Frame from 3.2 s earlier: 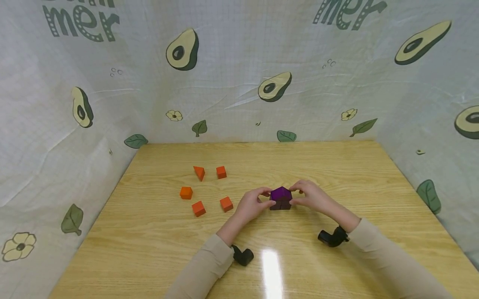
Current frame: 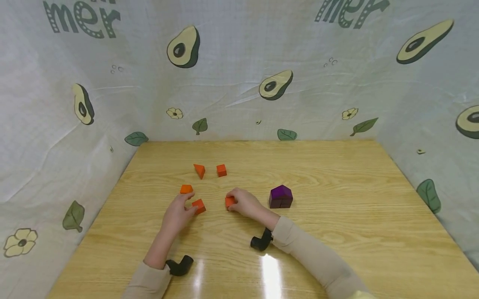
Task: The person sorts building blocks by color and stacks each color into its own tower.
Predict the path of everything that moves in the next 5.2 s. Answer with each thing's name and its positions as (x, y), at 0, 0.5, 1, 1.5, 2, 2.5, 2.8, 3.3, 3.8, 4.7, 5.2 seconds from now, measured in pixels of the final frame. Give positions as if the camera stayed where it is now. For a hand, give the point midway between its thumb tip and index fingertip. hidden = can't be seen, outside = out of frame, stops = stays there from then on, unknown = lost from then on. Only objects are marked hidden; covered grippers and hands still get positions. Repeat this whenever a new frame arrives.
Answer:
red-orange cube: (198, 207) (198, 207) (199, 206) (223, 204) (228, 204) stops
left hand: (195, 202) (195, 205) (201, 208) (226, 208) (231, 208) (233, 208) (233, 208) (234, 208) (216, 197) (184, 190) (185, 191)
right hand: (227, 205) (235, 206) stops

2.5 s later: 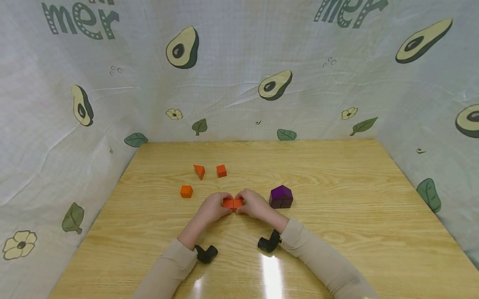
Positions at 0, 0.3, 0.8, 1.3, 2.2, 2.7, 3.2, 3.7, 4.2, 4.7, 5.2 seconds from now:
bright orange cube: (186, 191) (186, 191) (186, 191) (186, 191) (186, 191) (186, 190) (188, 192) (208, 191) (226, 195) (236, 198) (237, 200)
left hand: (233, 208) (233, 208) (234, 208) (216, 198) (184, 191) (185, 192) (186, 193) (208, 193) (228, 197) (238, 200) (238, 202)

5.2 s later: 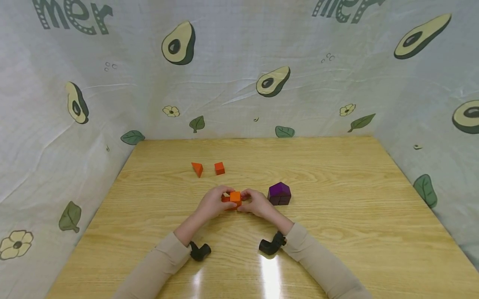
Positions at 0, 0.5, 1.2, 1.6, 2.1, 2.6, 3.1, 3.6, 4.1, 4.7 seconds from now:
red-orange cube: (219, 169) (219, 169) (219, 169) (219, 169) (219, 169) (219, 169) (219, 169) (219, 168) (219, 175) (222, 194)
left hand: (236, 200) (233, 200) (233, 201) (229, 203) (228, 204) (218, 180) (219, 166) (219, 168) (219, 175) (221, 197)

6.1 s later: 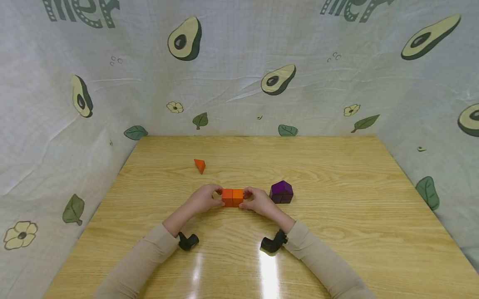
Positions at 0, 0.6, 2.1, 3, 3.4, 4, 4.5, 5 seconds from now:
left hand: (225, 200) (224, 202) (219, 196) (202, 161) (201, 163) (196, 166) (199, 169) (199, 171)

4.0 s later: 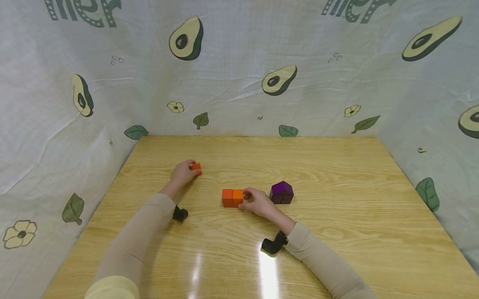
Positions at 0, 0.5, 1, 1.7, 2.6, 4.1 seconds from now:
orange triangular block: (196, 168) (198, 168) (202, 170) (203, 168) (214, 172) (233, 191)
left hand: (197, 166) (199, 168) (199, 171) (201, 169) (212, 174) (233, 193)

